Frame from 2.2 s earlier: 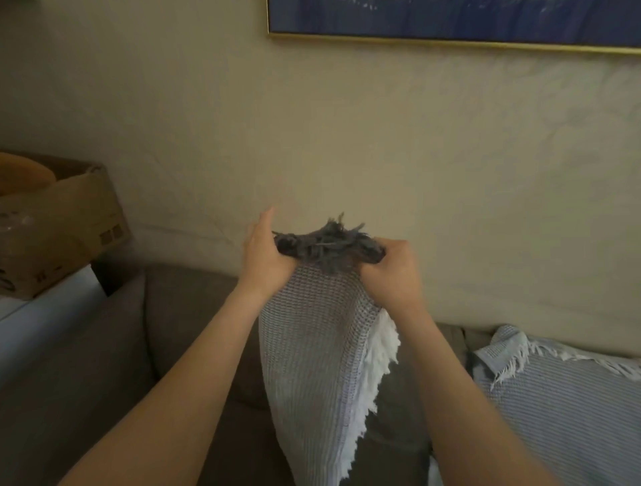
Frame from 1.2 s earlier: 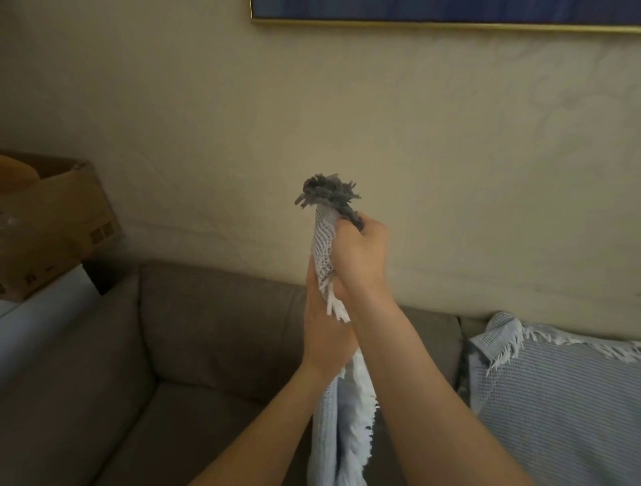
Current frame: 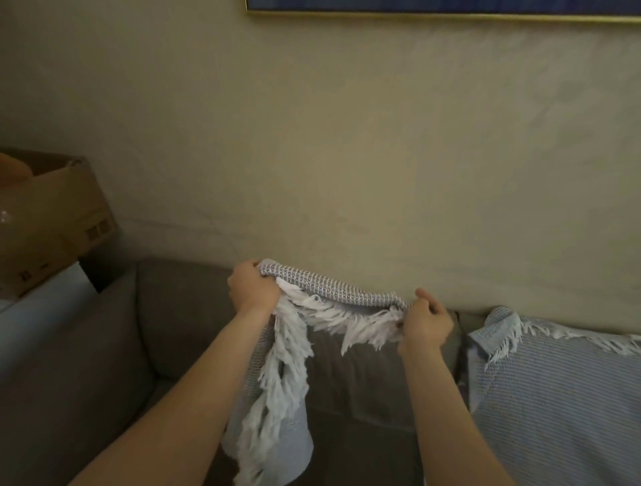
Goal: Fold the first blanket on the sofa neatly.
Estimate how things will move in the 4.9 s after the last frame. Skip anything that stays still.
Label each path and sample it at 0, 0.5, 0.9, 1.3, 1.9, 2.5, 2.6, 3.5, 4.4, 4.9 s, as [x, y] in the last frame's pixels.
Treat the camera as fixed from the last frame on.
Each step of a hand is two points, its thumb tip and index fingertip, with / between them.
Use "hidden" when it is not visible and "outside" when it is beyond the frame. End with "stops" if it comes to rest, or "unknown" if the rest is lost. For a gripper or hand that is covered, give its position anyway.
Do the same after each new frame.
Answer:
gray knitted blanket with white and dark fringe: [288, 336] [302, 346] [294, 372] [294, 377] [293, 357] [315, 335] [305, 343] [291, 362] [285, 338] [313, 367]
left hand: [269, 277]/[271, 266] [282, 260]/[292, 235] [290, 287]/[303, 270] [291, 297]/[305, 281] [292, 291]/[295, 271] [294, 299]/[288, 299] [284, 287]/[281, 288] [280, 283]/[274, 271] [282, 287]/[293, 272] [280, 293]/[294, 284]
right hand: [419, 309]/[414, 294] [304, 303]/[336, 278] [306, 314]/[308, 270] [291, 313]/[304, 294] [318, 288]/[299, 262] [352, 273]/[334, 240] [358, 277]/[346, 245] [322, 328]/[314, 301] [338, 297]/[342, 289] [375, 296]/[372, 313]

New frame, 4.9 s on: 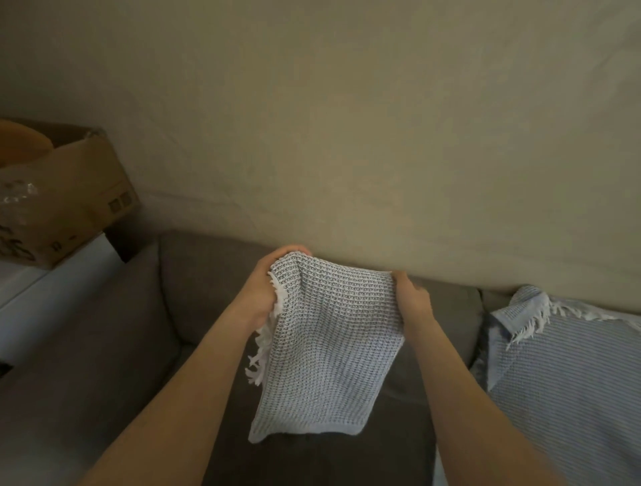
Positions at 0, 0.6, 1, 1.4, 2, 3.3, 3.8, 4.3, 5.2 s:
gray knitted blanket with white and dark fringe: [329, 343] [339, 320] [338, 332] [337, 333] [351, 331] [369, 338] [328, 335] [339, 329] [344, 340]
left hand: [296, 268]/[310, 260] [280, 284]/[295, 260] [291, 277]/[293, 264] [251, 269]/[282, 274] [364, 303]/[355, 268] [360, 324]/[350, 296] [326, 290]/[324, 276] [329, 310]/[319, 312] [305, 318]/[305, 305]
right hand: [395, 273]/[391, 291] [384, 300]/[377, 265] [367, 299]/[389, 294] [354, 287]/[369, 280] [341, 282]/[354, 266] [358, 305]/[342, 291] [372, 315]/[373, 298] [372, 277]/[352, 255] [353, 298]/[363, 264]

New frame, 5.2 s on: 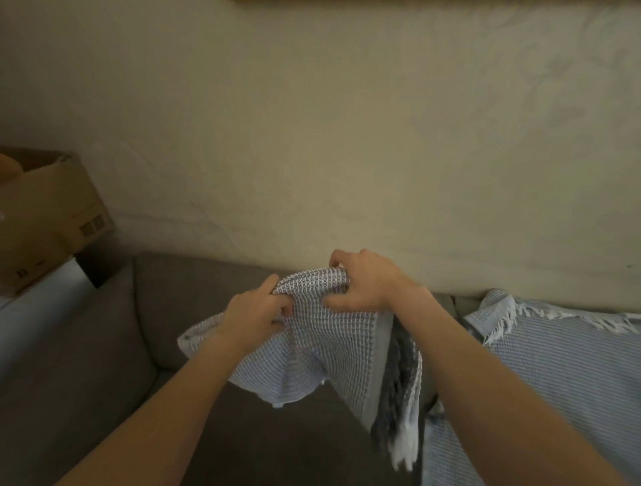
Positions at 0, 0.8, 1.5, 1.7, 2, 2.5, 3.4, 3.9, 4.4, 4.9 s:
gray knitted blanket with white and dark fringe: [320, 346] [306, 349] [298, 333] [297, 330] [295, 333] [297, 336] [314, 359] [306, 340] [308, 351] [287, 360]
left hand: [282, 328]/[282, 315] [295, 322]/[301, 319] [287, 293]/[283, 301] [292, 291]/[295, 289] [274, 274]/[270, 267] [276, 272]/[280, 267] [306, 338]/[306, 299] [304, 305]/[301, 282] [273, 296]/[291, 286] [248, 290]/[261, 303]
right hand: [327, 303]/[336, 272] [365, 293]/[355, 281] [320, 324]/[323, 297] [328, 323]/[326, 300] [309, 319]/[316, 300] [292, 327]/[307, 308] [334, 324]/[331, 316] [339, 280]/[381, 258] [344, 322]/[324, 313] [308, 313]/[307, 304]

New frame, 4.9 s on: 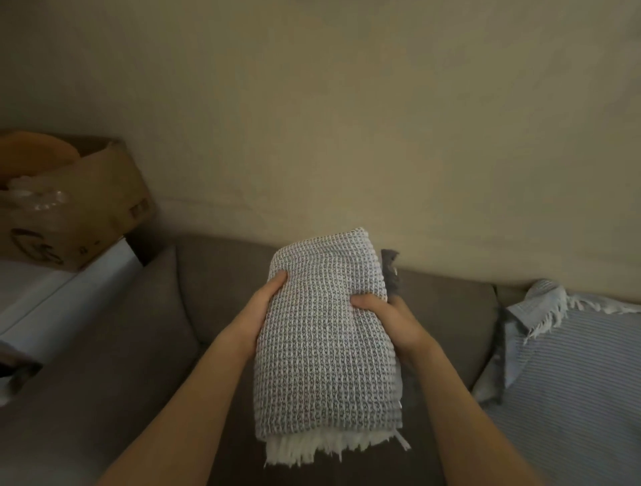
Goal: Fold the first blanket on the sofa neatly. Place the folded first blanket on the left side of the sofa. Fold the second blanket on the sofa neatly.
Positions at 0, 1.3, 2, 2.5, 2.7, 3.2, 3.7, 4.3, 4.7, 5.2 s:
gray knitted blanket with white and dark fringe: [325, 343] [131, 326] [120, 323] [121, 325] [120, 319] [120, 319] [120, 319] hidden hidden hidden
left hand: [291, 273]/[303, 286] [94, 289]/[88, 265] [107, 327]/[101, 293] [110, 331]/[103, 293] [119, 316]/[121, 304] [187, 309]/[190, 316] [345, 400]/[350, 399] [500, 365]/[506, 373] [589, 374]/[583, 377] [603, 361]/[587, 350]
right hand: [352, 299]/[350, 289] [112, 299]/[119, 287] [122, 306]/[151, 291] [135, 313]/[142, 308] [137, 310]/[141, 307] [182, 311]/[195, 310] [372, 397]/[373, 395] [547, 402]/[538, 398] [637, 390]/[620, 381] outside

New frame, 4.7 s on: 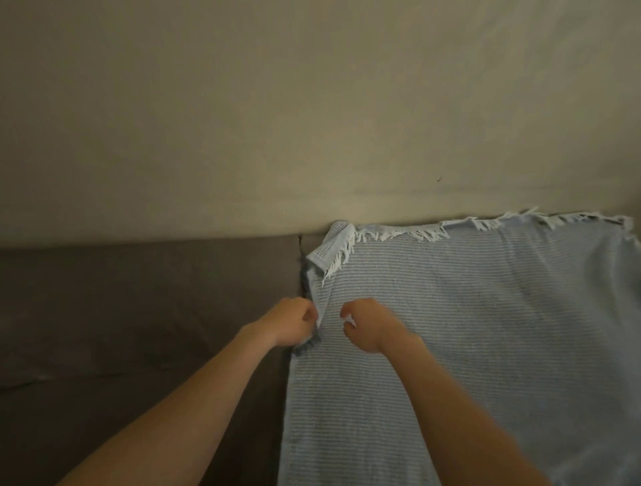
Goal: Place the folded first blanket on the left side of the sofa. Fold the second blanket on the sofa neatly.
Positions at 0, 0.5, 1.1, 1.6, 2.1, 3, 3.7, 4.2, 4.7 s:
blue-gray knitted blanket with white fringe: [466, 346] [466, 346] [466, 346] [433, 283] [475, 288] [496, 419] [274, 473] [294, 420] [329, 448]
left hand: [312, 319]/[314, 321] [357, 290]/[350, 282] [347, 256]/[333, 237] [361, 265]/[355, 261] [374, 257]/[376, 253] [326, 311]/[330, 311] [182, 275]/[190, 253] [194, 283]/[204, 287] [314, 350]/[290, 283]
right hand: [344, 322]/[342, 314] [394, 263]/[398, 267] [379, 273]/[367, 247] [380, 261]/[373, 252] [384, 262]/[379, 255] [425, 303]/[418, 298] [187, 249]/[210, 240] [328, 366]/[335, 359] [330, 315]/[325, 313]

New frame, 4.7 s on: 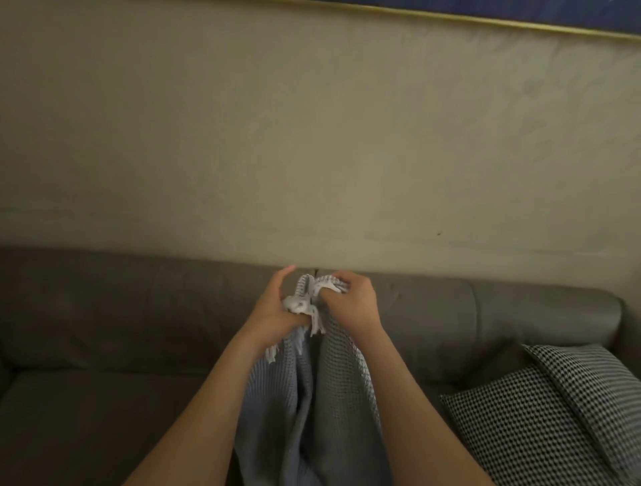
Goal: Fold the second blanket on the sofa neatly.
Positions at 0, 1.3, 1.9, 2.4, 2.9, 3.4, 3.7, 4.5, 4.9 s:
blue-gray knitted blanket with white fringe: [312, 391] [283, 317] [280, 383] [295, 428] [301, 438] [294, 432] [292, 420] [295, 450] [292, 438]
left hand: [311, 320]/[301, 273] [217, 204]/[186, 179] [216, 302]/[196, 328] [298, 357]/[294, 315] [302, 342]/[314, 332] [300, 317]/[297, 324] [274, 296]/[278, 293] [325, 364]/[321, 362] [288, 324]/[280, 341]
right hand: [325, 294]/[322, 293] [354, 188]/[362, 156] [325, 269]/[320, 295] [308, 363]/[304, 348] [320, 368]/[313, 359] [326, 331]/[312, 317] [337, 359]/[339, 359] [319, 344]/[338, 359] [343, 368]/[351, 369]

